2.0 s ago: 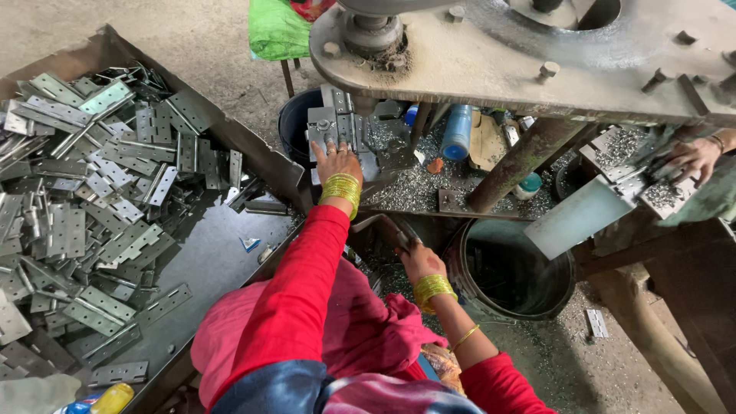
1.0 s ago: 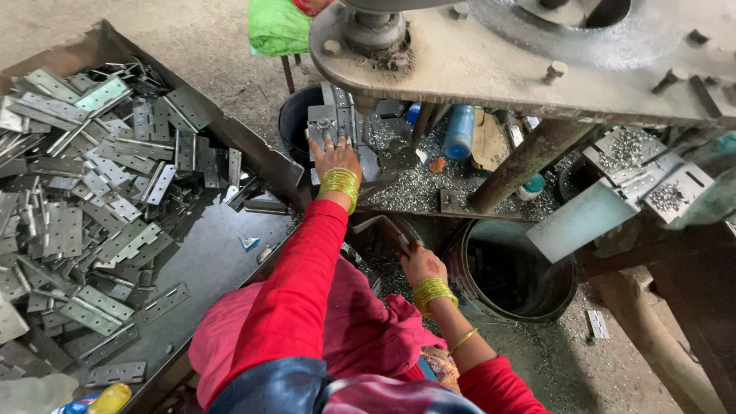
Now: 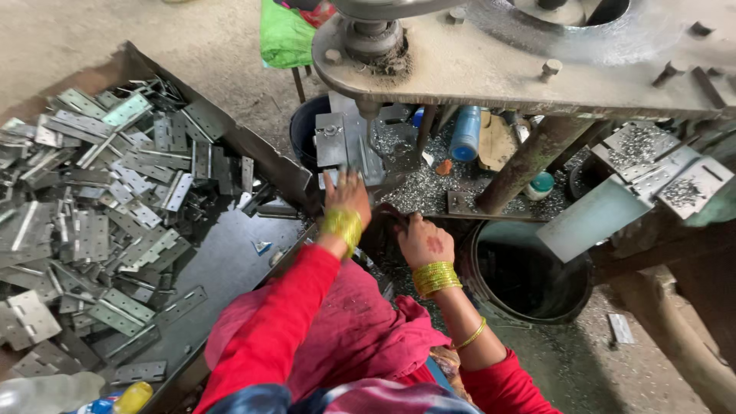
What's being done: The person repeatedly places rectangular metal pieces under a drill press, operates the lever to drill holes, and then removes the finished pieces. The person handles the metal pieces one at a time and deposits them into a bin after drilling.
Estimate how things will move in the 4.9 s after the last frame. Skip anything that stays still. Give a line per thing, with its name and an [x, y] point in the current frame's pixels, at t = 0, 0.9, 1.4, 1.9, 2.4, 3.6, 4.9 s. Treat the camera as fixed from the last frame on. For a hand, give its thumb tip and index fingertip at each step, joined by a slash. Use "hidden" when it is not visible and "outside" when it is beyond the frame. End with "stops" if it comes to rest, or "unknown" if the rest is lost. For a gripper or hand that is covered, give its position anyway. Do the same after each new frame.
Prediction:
bent metal drill press lever: [389, 210] [388, 210] [388, 213] [394, 222] [392, 228] [394, 225] [397, 214]
steel hinge: hidden [360, 170] [358, 150] [356, 142] [355, 140] [355, 137] [357, 130]
left hand: [362, 201]/[357, 177] [365, 185]/[351, 163] [369, 172]/[355, 161] [369, 169]/[354, 158] [367, 180]/[356, 168] [363, 172]/[361, 164] [352, 228]/[355, 209]
right hand: [399, 228]/[416, 227] [398, 225]/[412, 221] [399, 230]/[412, 222] [405, 250]/[418, 242] [407, 261]/[418, 257] [410, 259]/[419, 252] [426, 243]/[439, 237]

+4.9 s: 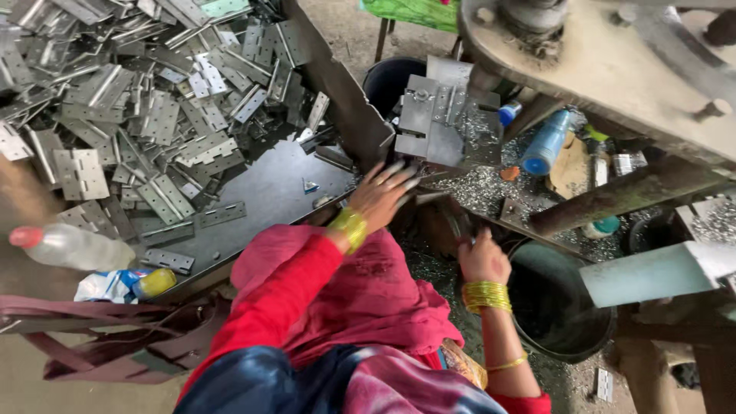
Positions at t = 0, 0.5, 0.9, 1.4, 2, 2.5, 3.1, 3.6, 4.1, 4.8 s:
bent metal drill press lever: [446, 201] [448, 174] [449, 178] [445, 183] [452, 189] [443, 190] [442, 200] [439, 202] [437, 212] [435, 215]
steel hinge: [319, 110] [320, 106] [319, 161] [361, 135] [440, 142] [442, 107] [444, 103] [443, 109] [442, 109] [439, 101]
left hand: [402, 199]/[411, 182] [324, 129]/[309, 110] [303, 169]/[306, 166] [343, 142]/[339, 130] [435, 168]/[444, 156] [431, 153]/[426, 150] [430, 149]/[427, 138] [431, 140]/[429, 131] [426, 149]/[426, 137] [431, 135]/[431, 121]
right hand: [465, 239]/[480, 239] [477, 185]/[484, 189] [475, 186]/[483, 191] [459, 202]/[467, 205] [451, 213]/[464, 206] [446, 222]/[464, 210] [448, 235]/[462, 237] [445, 236]/[461, 239] [443, 247]/[454, 247] [434, 253]/[444, 256]

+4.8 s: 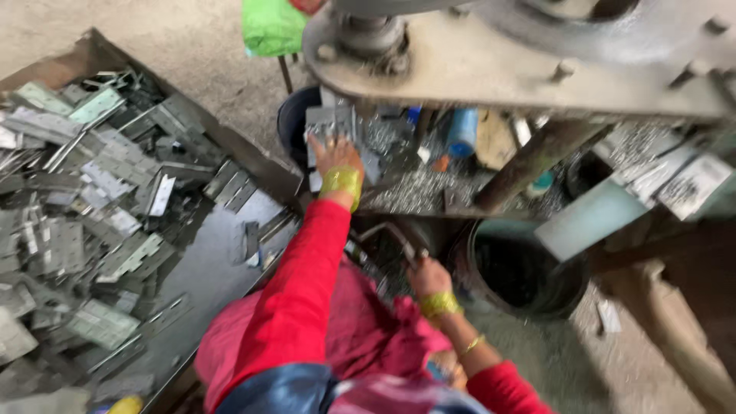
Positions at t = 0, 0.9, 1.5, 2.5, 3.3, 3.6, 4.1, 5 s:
bent metal drill press lever: [390, 228] [394, 208] [386, 206] [388, 216] [390, 227] [388, 221] [388, 217] [380, 198]
steel hinge: hidden hidden [358, 167] [351, 137] [351, 141] [349, 131] stops
left hand: [355, 155]/[351, 141] [383, 162]/[378, 157] [371, 182]/[359, 169] [360, 171]/[354, 164] [360, 173]/[356, 165] [355, 158]/[349, 148] [354, 155]/[348, 144] [228, 254]/[212, 255]
right hand: [402, 265]/[414, 263] [401, 212]/[410, 206] [398, 217]/[411, 210] [406, 244]/[420, 240] [406, 259]/[416, 252] [407, 247]/[417, 244] [403, 248]/[417, 244] [403, 208]/[420, 207]

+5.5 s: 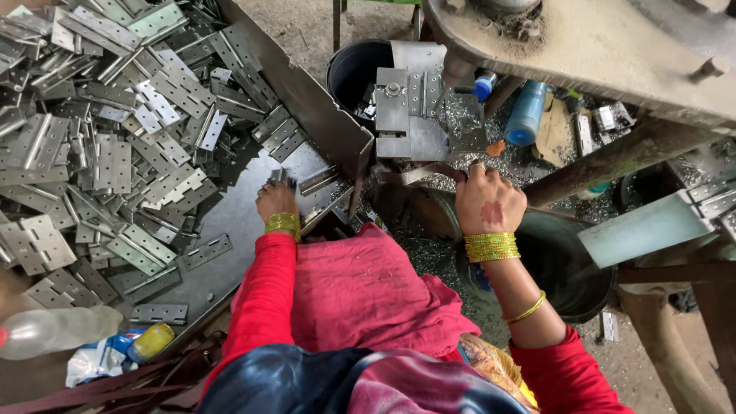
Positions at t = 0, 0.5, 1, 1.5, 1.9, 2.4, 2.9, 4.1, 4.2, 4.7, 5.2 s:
bent metal drill press lever: [437, 169] [432, 169] [431, 177] [432, 180] [439, 188] [433, 183] [433, 184] [427, 202] stops
steel hinge: [282, 181] [257, 205] [315, 121] [371, 132] [424, 136] [414, 98] [415, 93] [416, 90] [417, 90] [412, 94] [416, 98]
left hand: [290, 184]/[272, 179] [254, 213]/[246, 204] [297, 137]/[296, 109] [366, 157]/[376, 140] [421, 164]/[425, 142] [413, 145]/[404, 132] [413, 143]/[404, 131] [419, 140]/[404, 127] [418, 139]/[403, 125] [414, 139]/[405, 130] [413, 136]/[406, 123]
right hand: [460, 177]/[477, 180] [455, 180]/[467, 181] [447, 199]/[458, 193] [446, 201]/[458, 200] [446, 204]/[459, 199] [438, 216]/[459, 198] [439, 215]/[457, 204] [438, 240]/[452, 233] stops

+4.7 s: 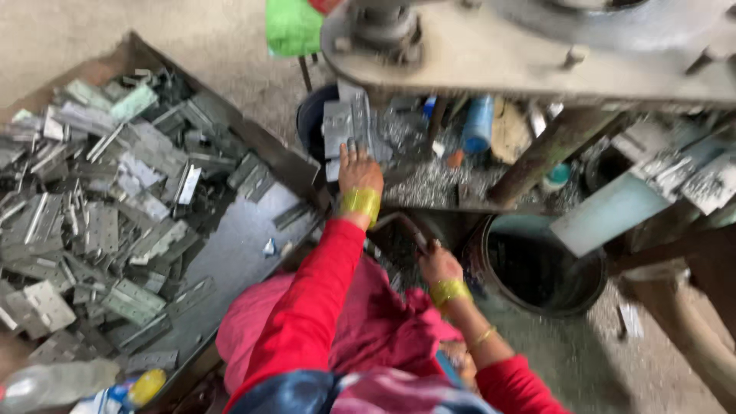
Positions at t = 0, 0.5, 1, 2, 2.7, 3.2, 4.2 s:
bent metal drill press lever: [403, 220] [401, 218] [402, 218] [401, 206] [400, 203] [405, 203] [398, 201]
steel hinge: hidden hidden hidden hidden [375, 159] [391, 147] [382, 153]
left hand: [376, 162]/[368, 155] [374, 159]/[367, 148] [370, 158]/[364, 146] [367, 146]/[362, 134] [373, 184]/[372, 170] [403, 158]/[400, 145] [381, 184]/[383, 178]
right hand: [416, 254]/[427, 247] [417, 256]/[430, 249] [418, 251]/[430, 244] [414, 236]/[432, 232] [411, 212]/[425, 201] [410, 213]/[420, 201] [407, 210]/[419, 207]

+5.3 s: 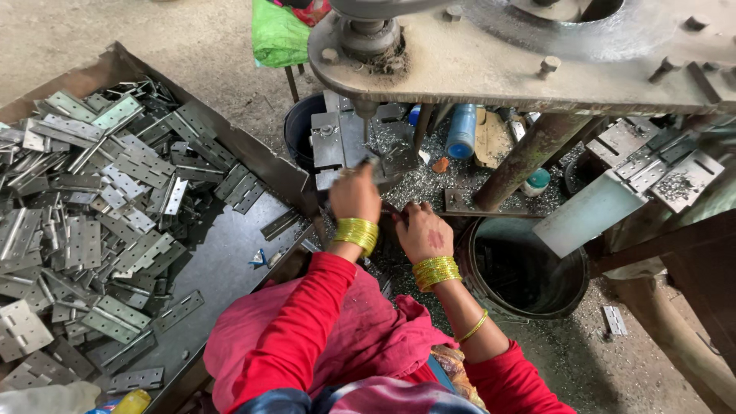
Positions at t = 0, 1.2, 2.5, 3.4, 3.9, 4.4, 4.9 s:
bent metal drill press lever: [389, 209] [389, 225] [389, 216] [390, 218] [389, 216] [385, 207] [376, 192]
steel hinge: [368, 162] [354, 153] [350, 133] [350, 130] [350, 129] [354, 134] [354, 134]
left hand: [367, 186]/[372, 168] [361, 177]/[356, 166] [355, 163]/[350, 152] [355, 159]/[350, 150] [355, 164]/[352, 153] [324, 208]/[307, 179] [243, 281]/[220, 276]
right hand: [396, 218]/[408, 214] [403, 264]/[415, 256] [402, 249]/[418, 245] [408, 246]/[422, 240] [409, 245]/[423, 240] [407, 229]/[417, 226] [398, 187]/[408, 179]

